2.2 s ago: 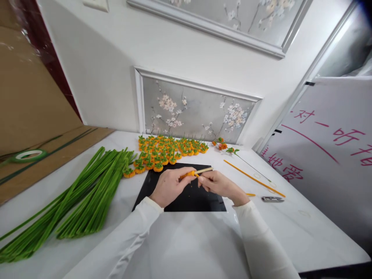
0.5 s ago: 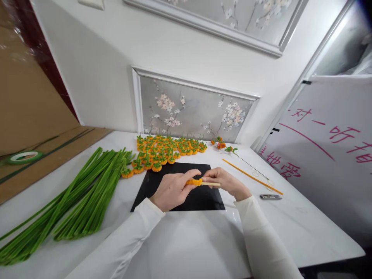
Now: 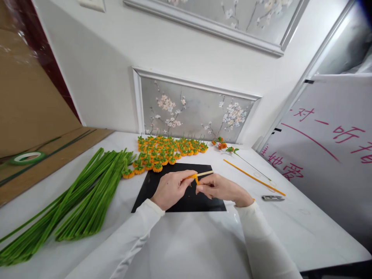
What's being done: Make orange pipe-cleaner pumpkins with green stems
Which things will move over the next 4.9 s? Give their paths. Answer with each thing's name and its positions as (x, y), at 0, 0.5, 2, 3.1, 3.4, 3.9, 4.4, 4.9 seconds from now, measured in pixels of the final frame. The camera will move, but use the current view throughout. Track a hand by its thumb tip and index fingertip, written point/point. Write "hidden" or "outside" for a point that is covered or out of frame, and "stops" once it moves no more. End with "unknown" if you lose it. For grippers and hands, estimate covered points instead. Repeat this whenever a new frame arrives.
left hand: (191, 178)/(197, 174) (190, 178)/(194, 175) (197, 183)/(198, 181) (192, 176)/(194, 172) (190, 177)/(190, 182) (193, 180)/(193, 179) (196, 182)/(197, 182) (197, 182)/(199, 182)
right hand: (198, 189)/(200, 197) (198, 182)/(201, 189) (200, 180)/(205, 190) (197, 188)/(203, 198) (198, 188)/(205, 196) (198, 175)/(197, 177) (201, 172)/(203, 178) (200, 177)/(205, 185)

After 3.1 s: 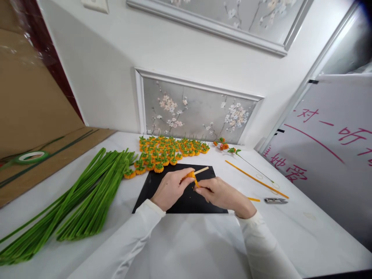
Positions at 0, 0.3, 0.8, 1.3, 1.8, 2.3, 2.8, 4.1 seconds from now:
orange pipe cleaner: (193, 176) (192, 177) (195, 180) (199, 182) (198, 182) (196, 176) (193, 174) (197, 176)
thin wooden stick: (191, 174) (190, 175) (191, 181) (195, 182) (198, 182) (195, 176) (188, 171) (192, 176)
left hand: (193, 177)/(196, 173) (191, 178)/(192, 183) (194, 181)/(195, 180) (197, 183)/(198, 183) (198, 184)/(201, 183) (196, 178)/(199, 175) (190, 174)/(193, 167) (195, 176)/(198, 170)
right hand: (199, 189)/(205, 199) (200, 189)/(207, 198) (200, 176)/(198, 178) (202, 173)/(205, 179) (202, 178)/(206, 187) (202, 182)/(206, 194) (201, 190)/(213, 198) (202, 186)/(205, 197)

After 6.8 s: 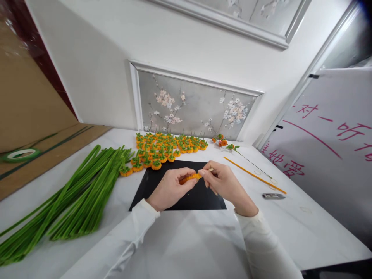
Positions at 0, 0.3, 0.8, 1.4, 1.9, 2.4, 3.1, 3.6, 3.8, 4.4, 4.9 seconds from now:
thin wooden stick: (194, 177) (193, 177) (194, 179) (193, 180) (191, 180) (184, 174) (179, 175) (185, 182) (186, 184) (182, 176) (180, 177)
left hand: (197, 179)/(198, 183) (196, 179)/(196, 184) (198, 184)/(200, 185) (198, 184)/(195, 184) (198, 184)/(199, 176) (191, 177)/(196, 172) (188, 174)/(190, 172) (193, 184)/(196, 180) (195, 185)/(195, 183) (190, 175)/(194, 170) (190, 175)/(194, 172)
right hand: (199, 171)/(204, 178) (199, 171)/(203, 177) (201, 178)/(201, 181) (200, 179)/(197, 183) (203, 177)/(197, 175) (198, 182)/(202, 195) (200, 187)/(202, 193) (200, 173)/(201, 174) (201, 172)/(204, 174) (198, 183)/(203, 192) (199, 187)/(204, 195)

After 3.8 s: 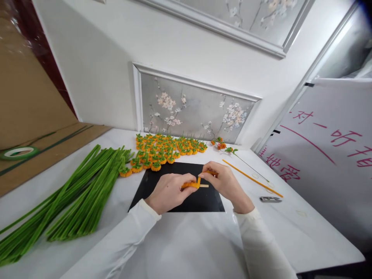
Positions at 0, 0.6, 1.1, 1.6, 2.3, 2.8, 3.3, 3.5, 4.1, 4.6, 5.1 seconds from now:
orange pipe cleaner: (195, 185) (193, 177) (192, 179) (192, 183) (193, 180) (190, 177) (193, 181) (195, 183) (191, 174) (186, 172) (196, 183)
thin wooden stick: (186, 185) (183, 177) (181, 179) (183, 184) (183, 181) (173, 179) (176, 182) (179, 183) (174, 178) (171, 174) (177, 184)
left hand: (195, 187)/(195, 185) (190, 177)/(195, 172) (190, 177)/(194, 174) (194, 185)/(193, 186) (194, 181)/(198, 174) (189, 176)/(192, 175) (193, 183)/(192, 185) (196, 186)/(193, 189) (190, 175)/(194, 168) (183, 169)/(186, 164) (195, 186)/(196, 184)
right hand: (201, 174)/(205, 176) (198, 185)/(203, 194) (199, 189)/(204, 197) (201, 176)/(198, 178) (199, 183)/(204, 194) (199, 185)/(204, 195) (202, 173)/(197, 175) (202, 174)/(198, 176) (198, 185)/(201, 193) (198, 182)/(199, 187) (204, 171)/(202, 175)

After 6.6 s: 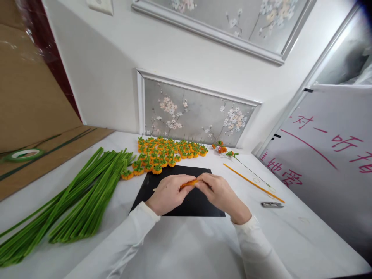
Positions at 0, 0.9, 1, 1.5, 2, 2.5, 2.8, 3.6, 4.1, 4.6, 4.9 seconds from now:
orange pipe cleaner: (192, 183) (192, 185) (192, 184) (190, 180) (191, 176) (191, 175) (196, 183) (196, 183) (193, 174) (193, 173) (191, 179)
thin wooden stick: (178, 185) (180, 187) (179, 187) (182, 183) (180, 179) (179, 178) (182, 186) (186, 186) (181, 179) (183, 180) (183, 182)
left hand: (193, 185)/(199, 183) (189, 187)/(190, 189) (189, 187)/(192, 184) (194, 183)/(199, 178) (192, 177)/(197, 174) (189, 177)/(192, 171) (194, 185)/(199, 181) (197, 186)/(200, 183) (194, 175)/(198, 173) (192, 173)/(196, 170) (193, 181)/(198, 175)
right hand: (198, 182)/(198, 186) (194, 187)/(199, 192) (194, 186)/(199, 192) (198, 186)/(198, 175) (200, 184)/(195, 183) (199, 181)/(197, 183) (201, 179)/(198, 184) (200, 177)/(207, 189) (198, 182)/(201, 191) (203, 177)/(199, 178) (200, 180)/(200, 182)

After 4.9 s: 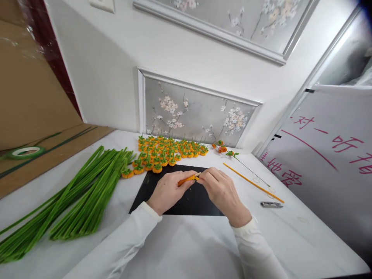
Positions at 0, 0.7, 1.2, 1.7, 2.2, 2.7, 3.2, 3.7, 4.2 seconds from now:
orange pipe cleaner: (191, 178) (197, 191) (195, 187) (197, 180) (196, 177) (199, 180) (198, 179) (196, 180) (194, 177)
thin wooden stick: (183, 181) (183, 189) (184, 187) (186, 184) (187, 182) (186, 184) (177, 182) (180, 182) (178, 179)
left hand: (193, 180)/(198, 174) (198, 192)/(197, 193) (198, 188)/(198, 180) (196, 182)/(202, 172) (198, 178)/(199, 188) (197, 180)/(201, 186) (194, 181)/(198, 175) (193, 179)/(197, 183) (191, 178)/(195, 177)
right hand: (199, 179)/(199, 181) (200, 178)/(204, 188) (199, 178)/(205, 197) (200, 176)/(202, 190) (204, 180)/(200, 172) (201, 182)/(200, 179) (198, 180)/(201, 178) (199, 183)/(199, 180) (198, 179)/(199, 176)

